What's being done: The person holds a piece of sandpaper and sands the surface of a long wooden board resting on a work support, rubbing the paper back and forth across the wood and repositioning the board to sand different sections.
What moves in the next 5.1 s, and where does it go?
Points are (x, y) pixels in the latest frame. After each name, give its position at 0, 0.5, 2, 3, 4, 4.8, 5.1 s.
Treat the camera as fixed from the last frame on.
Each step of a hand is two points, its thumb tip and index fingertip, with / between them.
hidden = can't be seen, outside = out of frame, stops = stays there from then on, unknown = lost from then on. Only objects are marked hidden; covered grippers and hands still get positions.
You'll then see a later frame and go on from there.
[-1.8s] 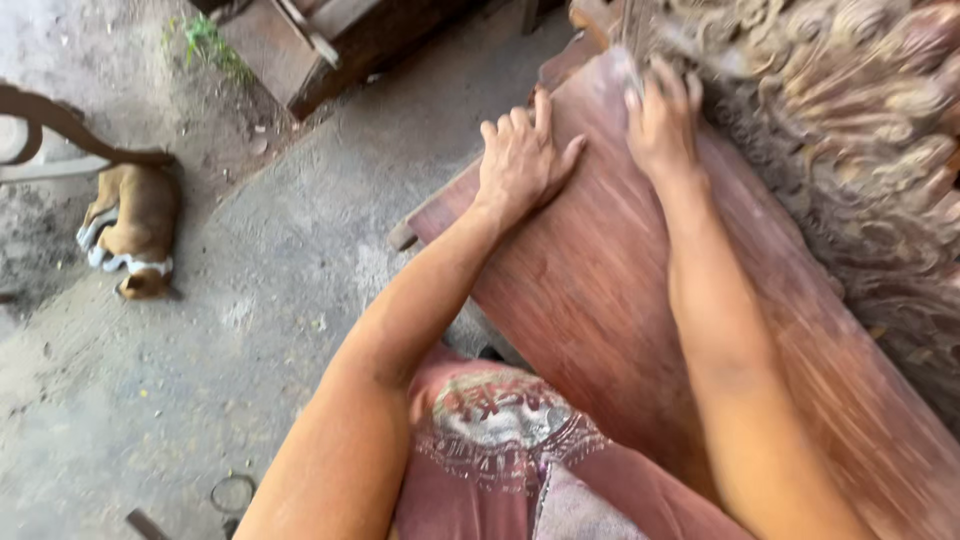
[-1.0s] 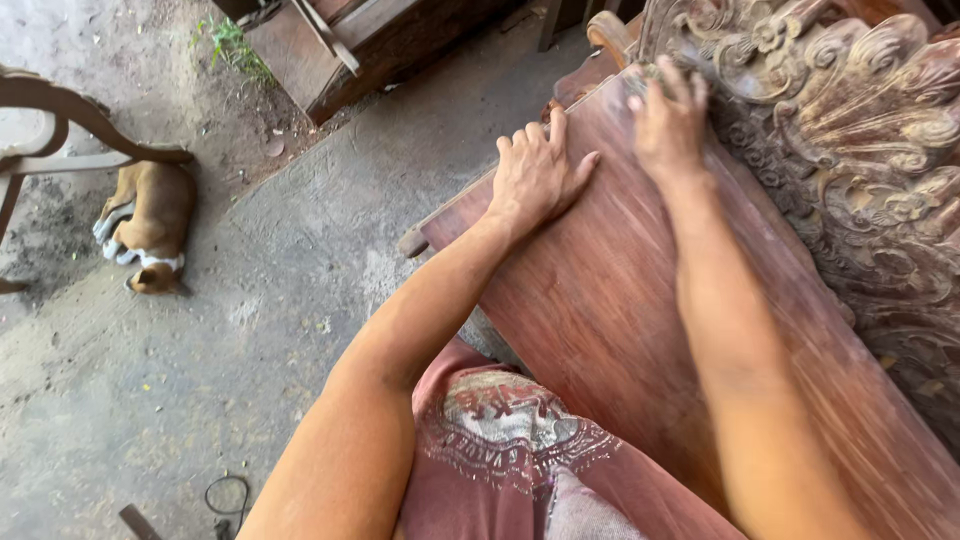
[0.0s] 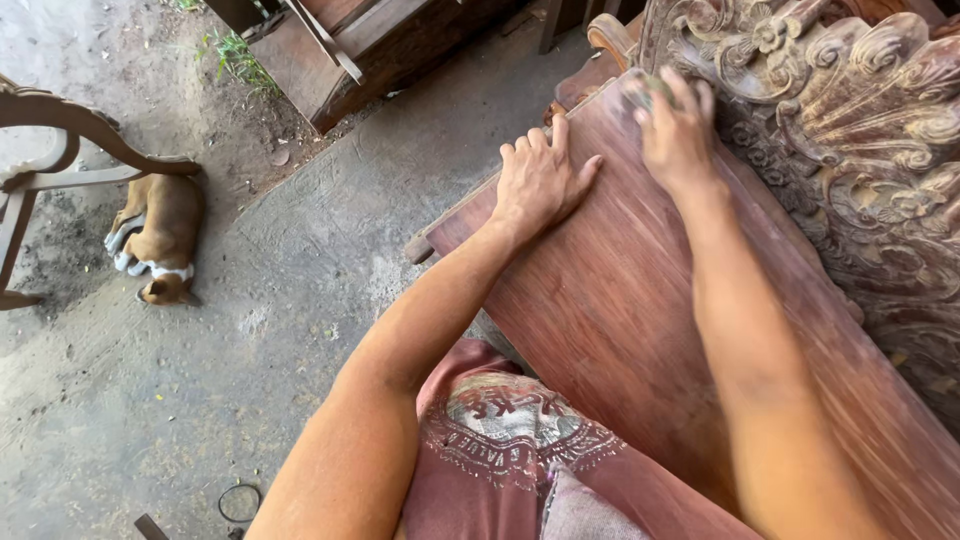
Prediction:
folded piece of sandpaper: (645, 90) (645, 80) (667, 104) (633, 109) (847, 366) (625, 455) (652, 481)
left hand: (600, 163)/(554, 113) (601, 159)/(553, 105) (599, 160)/(555, 120) (585, 154)/(547, 121) (569, 142)/(536, 107) (610, 464)/(634, 448) (636, 469)/(645, 472)
right hand: (632, 94)/(635, 63) (633, 82)/(648, 57) (643, 99)/(652, 69) (624, 115)/(605, 81) (820, 376)/(816, 363) (618, 459)/(634, 464) (644, 493)/(653, 486)

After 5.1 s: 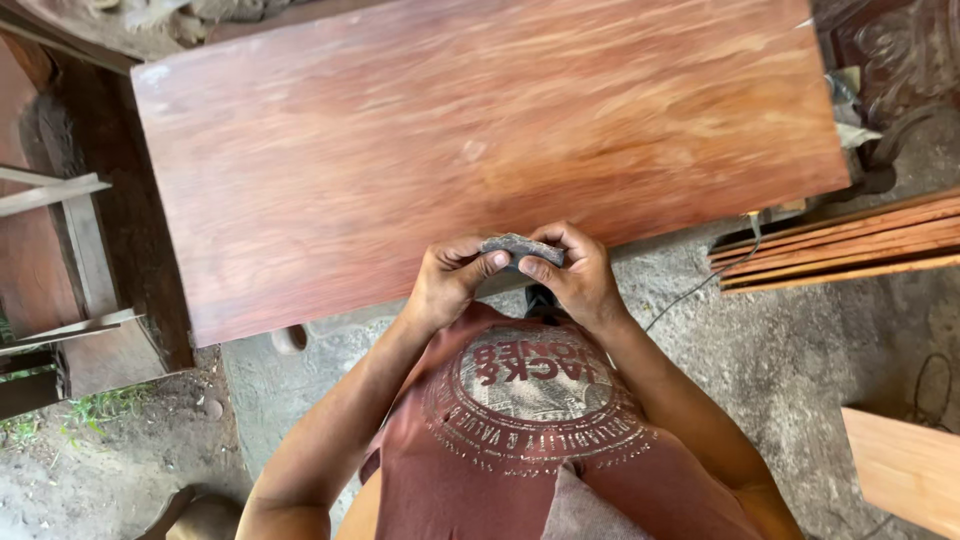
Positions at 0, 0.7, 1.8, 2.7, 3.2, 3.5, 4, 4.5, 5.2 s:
folded piece of sandpaper: (521, 247) (638, 201) (445, 165) (518, 133) (557, 97) (649, 39) outside outside outside
left hand: (501, 257)/(511, 250) (479, 228)/(476, 194) (383, 92)/(341, 86) (382, 86)/(327, 70) (362, 86)/(317, 65) (365, 86)/(310, 64) (365, 93)/(312, 69) (360, 99)/(306, 75) (352, 101)/(297, 77)
right hand: (525, 260)/(532, 247) (636, 217)/(623, 203) (456, 194)/(450, 203) (522, 160)/(508, 148) (542, 128)/(528, 114) (614, 57)/(603, 40) outside outside (624, 12)/outside

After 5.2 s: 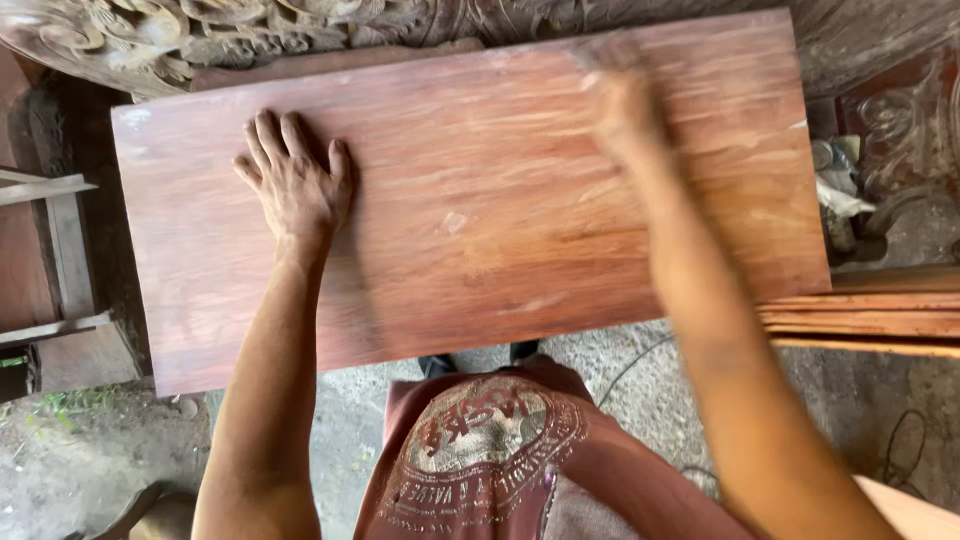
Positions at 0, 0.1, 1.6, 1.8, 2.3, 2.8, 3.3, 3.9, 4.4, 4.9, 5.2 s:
folded piece of sandpaper: (603, 57) (755, 34) (601, 163) (778, 151) (659, 199) (566, 265) (541, 255) (571, 280) (458, 396) (316, 328) (281, 316)
long reddish wooden board: (477, 202) (477, 202) (477, 202) (477, 202) (477, 202) (477, 202) (477, 202) (475, 235) (448, 247) (473, 208) (474, 185)
left hand: (337, 143)/(284, 115) (337, 144)/(283, 115) (341, 131)/(289, 105) (343, 126)/(286, 97) (344, 127)/(292, 100) (338, 122)/(284, 94) (356, 133)/(309, 100) (394, 391)/(361, 334) (438, 417)/(463, 372) (320, 352)/(313, 317) (305, 315)/(289, 291)
right hand: (618, 74)/(616, 46) (693, 53)/(700, 26) (602, 177)/(607, 148) (704, 166)/(731, 137) (644, 222)/(666, 188) (594, 286)/(609, 261) (550, 277)/(556, 251) (557, 304)/(556, 276) (457, 397)/(467, 385) (750, 234)/(789, 198) (763, 175)/(778, 182)

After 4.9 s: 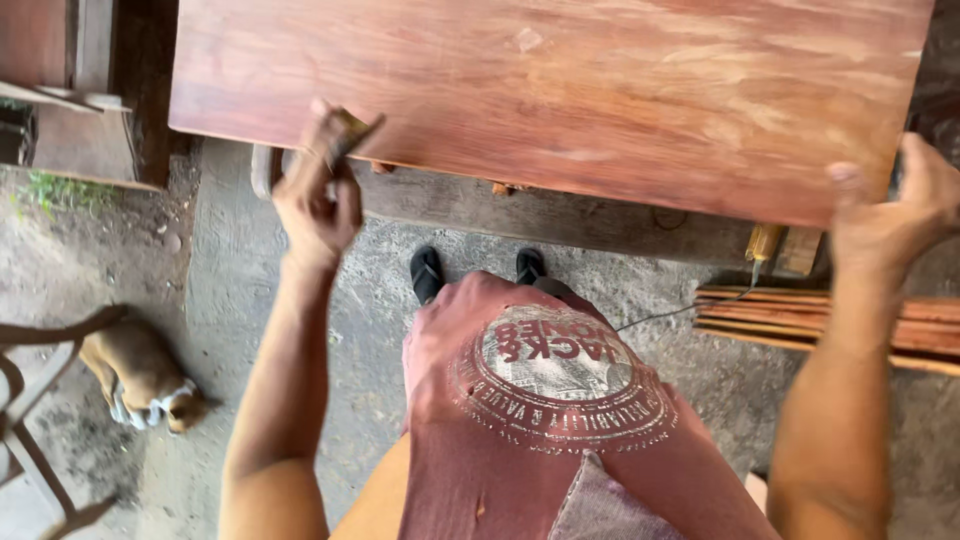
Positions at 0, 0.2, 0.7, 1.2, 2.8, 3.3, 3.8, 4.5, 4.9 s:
folded piece of sandpaper: (348, 132) (312, 116) (631, 187) (575, 172) (461, 36) (420, 23) (433, 48) (484, 134) (185, 87)
left hand: (345, 161)/(349, 118) (337, 126)/(328, 92) (582, 225)/(600, 181) (546, 203)/(567, 162) (473, 83)/(478, 29) (444, 53)/(439, 11) (445, 76)/(448, 30) (510, 166)/(517, 127) (225, 118)/(205, 83)
right hand: (826, 172)/(879, 148) (846, 140)/(854, 157) (768, 129)/(829, 105) outside unknown

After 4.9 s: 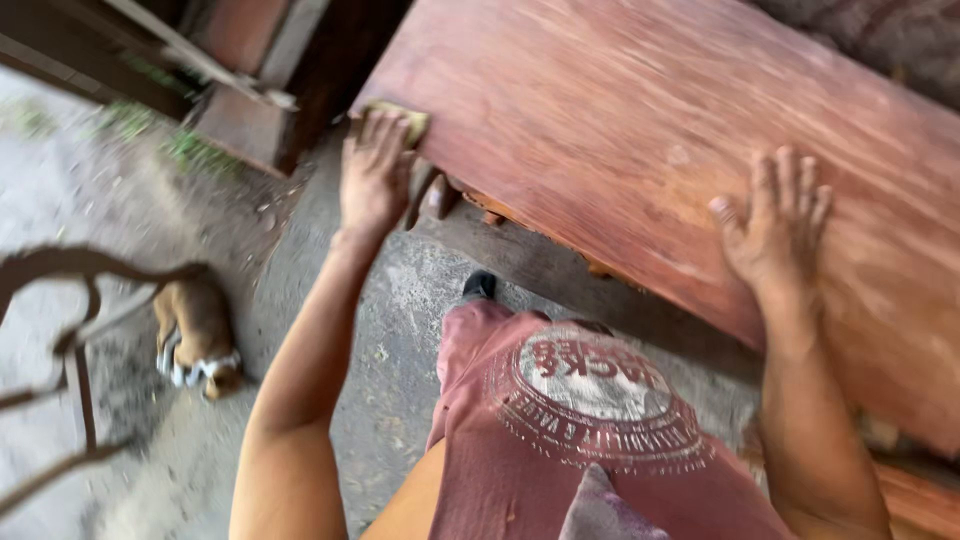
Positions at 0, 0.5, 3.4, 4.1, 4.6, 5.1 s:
folded piece of sandpaper: (393, 123) (417, 112) (486, 193) (495, 179) (431, 167) (334, 150)
long reddish wooden board: (690, 172) (708, 178) (558, 177) stops
left hand: (413, 157)/(411, 124) (413, 139)/(437, 108) (477, 226)/(477, 193) (445, 175)/(438, 159) (434, 187)/(430, 155) (394, 181)/(377, 151)
right hand: (716, 198)/(764, 150) (781, 355)/(804, 304) unknown

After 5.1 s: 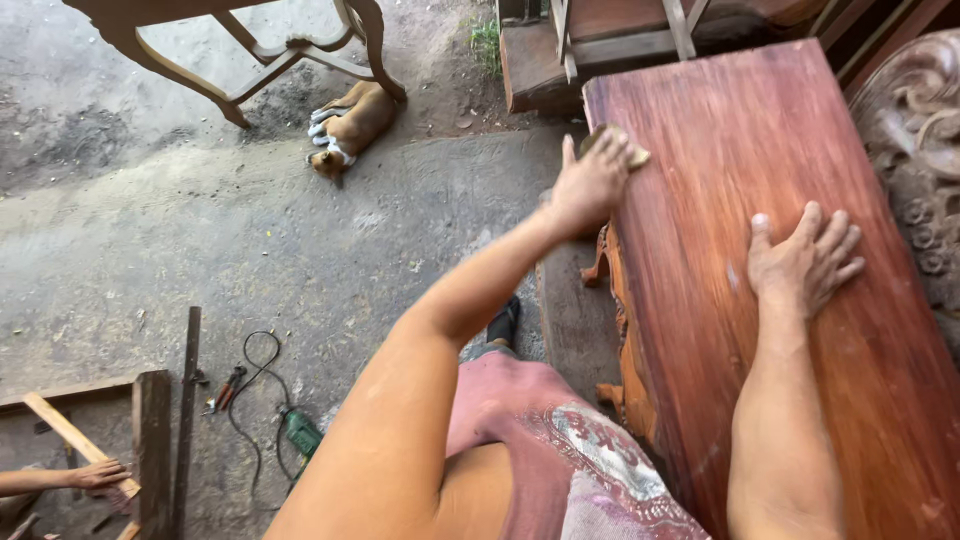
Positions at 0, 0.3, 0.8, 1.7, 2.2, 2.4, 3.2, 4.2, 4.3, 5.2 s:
folded piece of sandpaper: (619, 148) (623, 152) (651, 225) (620, 164) (630, 212) (605, 144) (615, 172) (635, 144) (647, 242) (705, 284)
left hand: (625, 205)/(637, 179) (634, 195)/(634, 164) (639, 219)/(649, 197) (635, 213)/(647, 192) (616, 207)/(635, 190) (604, 174)/(623, 158) (614, 168)/(618, 155) (618, 163)/(634, 135) (616, 231)/(645, 220) (652, 129)/(663, 95)
right hand: (755, 216)/(819, 198) (755, 215)/(819, 196) (752, 215)/(818, 196) (756, 217)/(819, 201) (757, 222)/(822, 205) (758, 221)/(822, 206) (758, 224)/(820, 210) (763, 238)/(824, 223) (766, 243)/(827, 229) (682, 277)/(702, 272)

